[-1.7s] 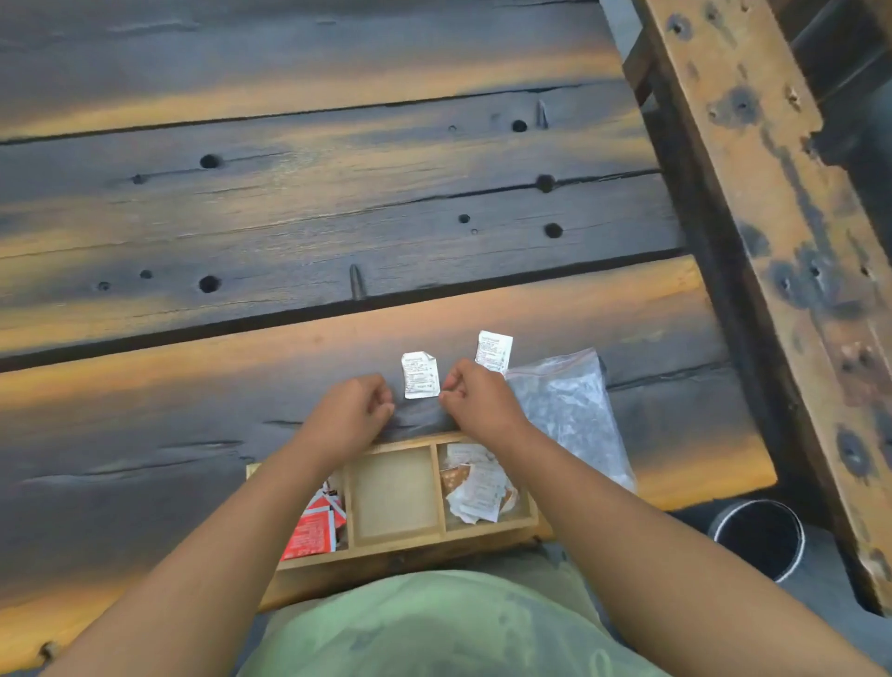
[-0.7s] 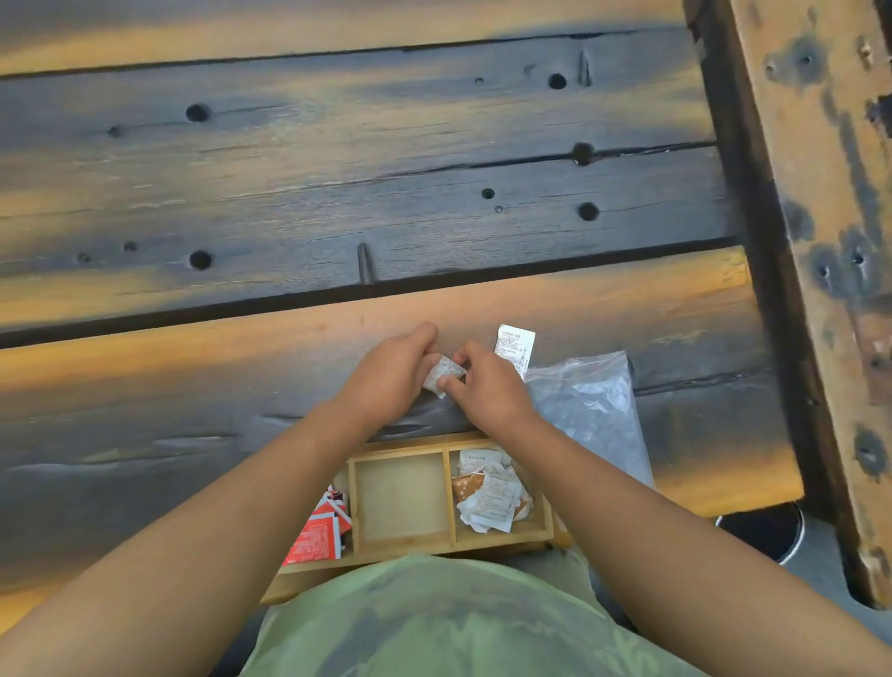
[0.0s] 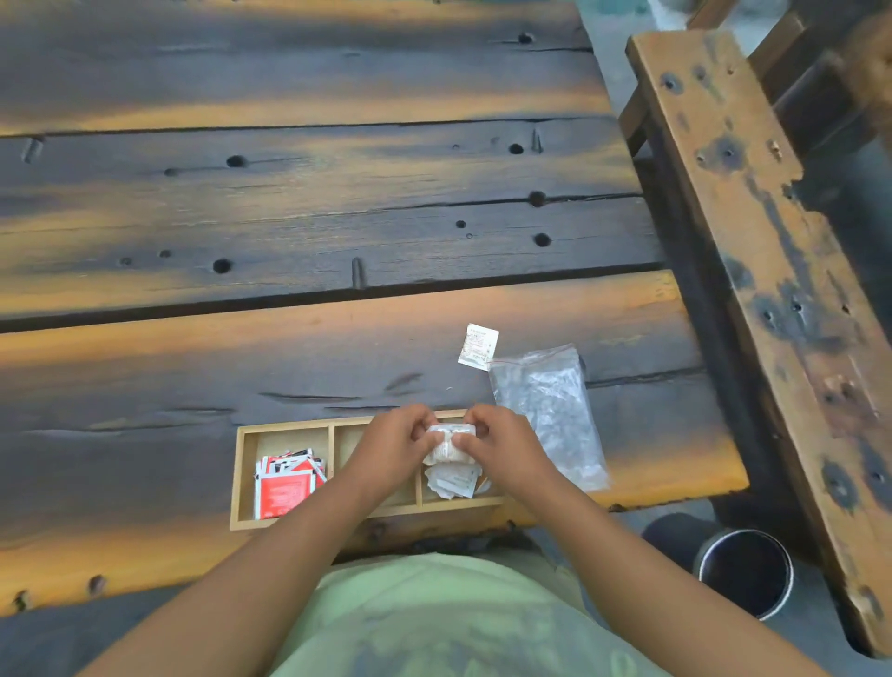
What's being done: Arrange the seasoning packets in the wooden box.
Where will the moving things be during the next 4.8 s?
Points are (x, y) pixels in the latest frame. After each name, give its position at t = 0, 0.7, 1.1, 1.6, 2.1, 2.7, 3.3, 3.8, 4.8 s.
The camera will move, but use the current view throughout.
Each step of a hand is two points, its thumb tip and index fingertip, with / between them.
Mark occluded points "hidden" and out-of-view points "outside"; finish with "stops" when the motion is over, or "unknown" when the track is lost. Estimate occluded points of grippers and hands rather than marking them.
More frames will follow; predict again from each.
white seasoning packet: (449, 444) (462, 474) stops
white seasoning packet: (478, 346) (478, 346) (478, 346) (480, 347) (481, 354) (466, 377) (457, 437) stops
left hand: (439, 432)/(432, 438) (450, 463)/(438, 461) (458, 402)/(449, 406) (477, 349)/(465, 338) (474, 353)/(467, 347) (456, 363)/(450, 352) (448, 422)/(446, 418) (448, 424)/(446, 420) (453, 431)/(446, 424)
right hand: (455, 435)/(469, 442) (474, 451)/(482, 449) (489, 379)/(494, 380) (481, 335)/(483, 321) (477, 342)/(479, 332) (472, 368)/(474, 366) (464, 421)/(472, 412) stops

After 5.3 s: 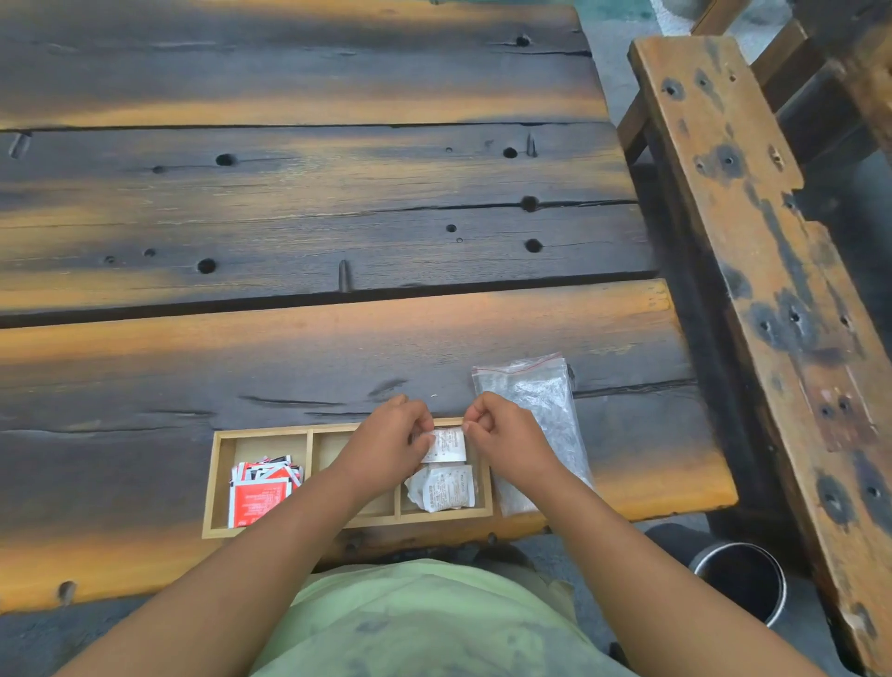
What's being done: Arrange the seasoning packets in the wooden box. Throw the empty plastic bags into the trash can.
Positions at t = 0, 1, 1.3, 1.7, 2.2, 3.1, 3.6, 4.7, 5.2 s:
clear plastic zip bags: (532, 431) (537, 434) (535, 434) (559, 436) (584, 468) (540, 457) (780, 463) (756, 427) (715, 439)
left hand: (431, 433)/(431, 431) (543, 453)/(529, 429) (537, 458)/(525, 426) (538, 456)/(528, 426) (550, 462)/(530, 434) (486, 441)/(496, 441) (672, 455)/(723, 432) (684, 449)/(722, 337) (630, 463)/(686, 346)
right hand: (468, 423)/(468, 426) (576, 416)/(591, 411) (558, 422)/(576, 416) (589, 430)/(603, 440) (634, 476)/(639, 485) (611, 465)/(611, 455) outside/(880, 485) outside/(871, 374) (783, 525)/(850, 420)

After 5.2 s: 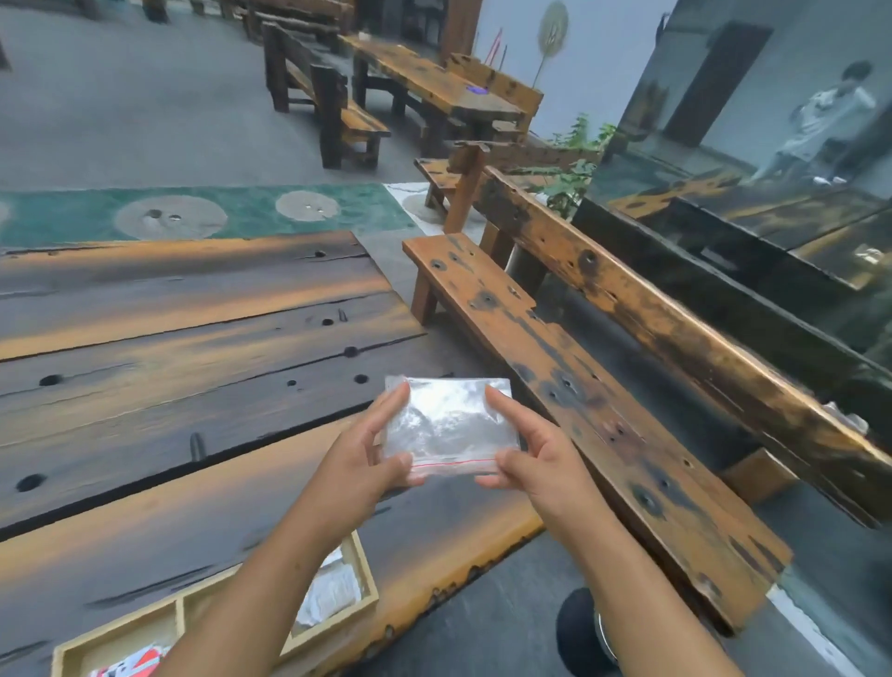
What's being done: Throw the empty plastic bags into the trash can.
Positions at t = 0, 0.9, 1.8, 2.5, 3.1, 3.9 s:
clear plastic zip bags: (446, 424) (805, 536) (779, 525) (681, 602) (638, 617) (642, 602)
left hand: (414, 457)/(411, 381) (778, 536)/(787, 476) (750, 508)/(764, 483) (655, 582)/(668, 572) (617, 599)/(623, 590) (617, 596)/(626, 595)
right hand: (497, 458)/(486, 390) (849, 611)/(864, 542) (803, 578)/(821, 545) (690, 644)/(704, 624) (653, 656)/(656, 641) (655, 650)/(660, 640)

